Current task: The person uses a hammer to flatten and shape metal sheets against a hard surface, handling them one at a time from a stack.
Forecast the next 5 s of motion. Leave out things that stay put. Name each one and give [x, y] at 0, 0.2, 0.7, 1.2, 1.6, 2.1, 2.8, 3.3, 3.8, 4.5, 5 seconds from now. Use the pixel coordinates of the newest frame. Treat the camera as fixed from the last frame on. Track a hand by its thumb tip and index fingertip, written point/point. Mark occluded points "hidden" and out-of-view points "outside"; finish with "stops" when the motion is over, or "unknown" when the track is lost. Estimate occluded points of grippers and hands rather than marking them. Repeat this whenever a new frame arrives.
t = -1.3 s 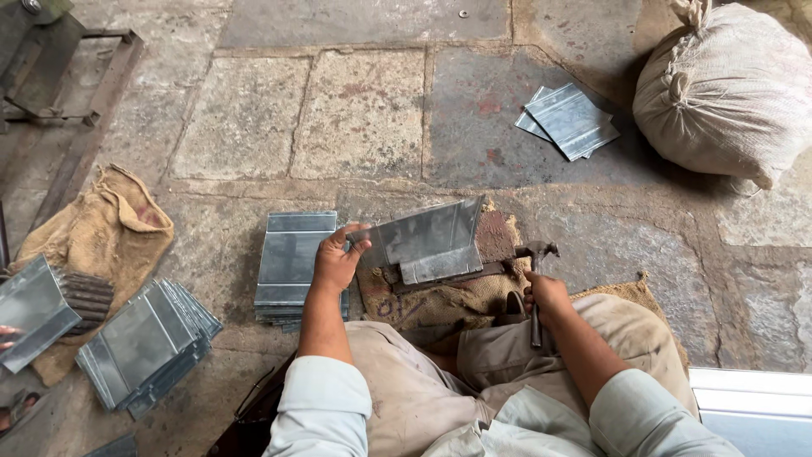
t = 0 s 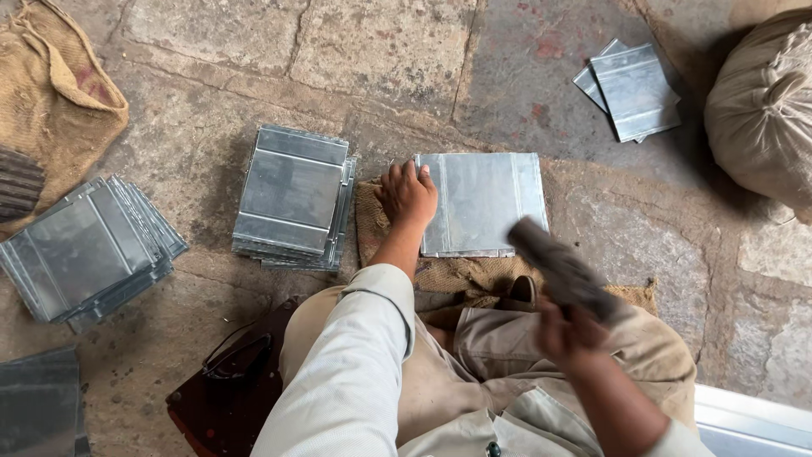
dark ball-peen hammer: [568, 279] [487, 256] [476, 264] [474, 251] [520, 222] [489, 203] [578, 282] [580, 290] [577, 290] [661, 256] [518, 227]
creased galvanized metal sheet: [481, 203] [483, 204] [483, 203] [483, 209] [482, 210] [482, 213] [481, 213] [473, 202] [458, 203] [477, 197] [487, 200]
left hand: [425, 169]/[412, 165] [425, 168]/[415, 171] [424, 168]/[418, 170] [424, 175]/[412, 156] [425, 177]/[413, 156] [426, 179]/[415, 156] [435, 200]/[407, 196] [410, 199]/[399, 190] [394, 220]/[395, 197] [427, 190]/[404, 176] [433, 189]/[412, 180]
right hand: [534, 297]/[541, 292] [495, 282]/[502, 262] [488, 289]/[493, 270] [490, 267]/[492, 254] [514, 247]/[510, 238] [498, 225]/[502, 210] [570, 283]/[564, 287] [572, 279]/[573, 285] [566, 281]/[569, 286] [604, 273]/[606, 263] [511, 257]/[519, 237]

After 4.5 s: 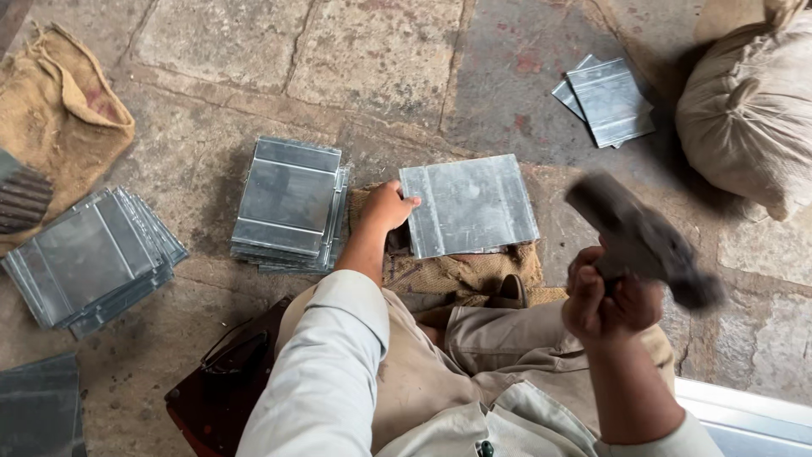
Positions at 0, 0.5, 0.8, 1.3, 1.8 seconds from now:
dark ball-peen hammer: [634, 254] [505, 232] [477, 251] [513, 216] [496, 236]
left hand: [420, 200]/[398, 188] [426, 199]/[406, 192] [428, 197]/[406, 189] [427, 198]/[408, 199] [402, 191]/[395, 188]
right hand: [584, 271]/[585, 262] [500, 260]/[506, 242] [482, 275]/[488, 262] [506, 251]/[508, 234] [501, 257]/[509, 243]

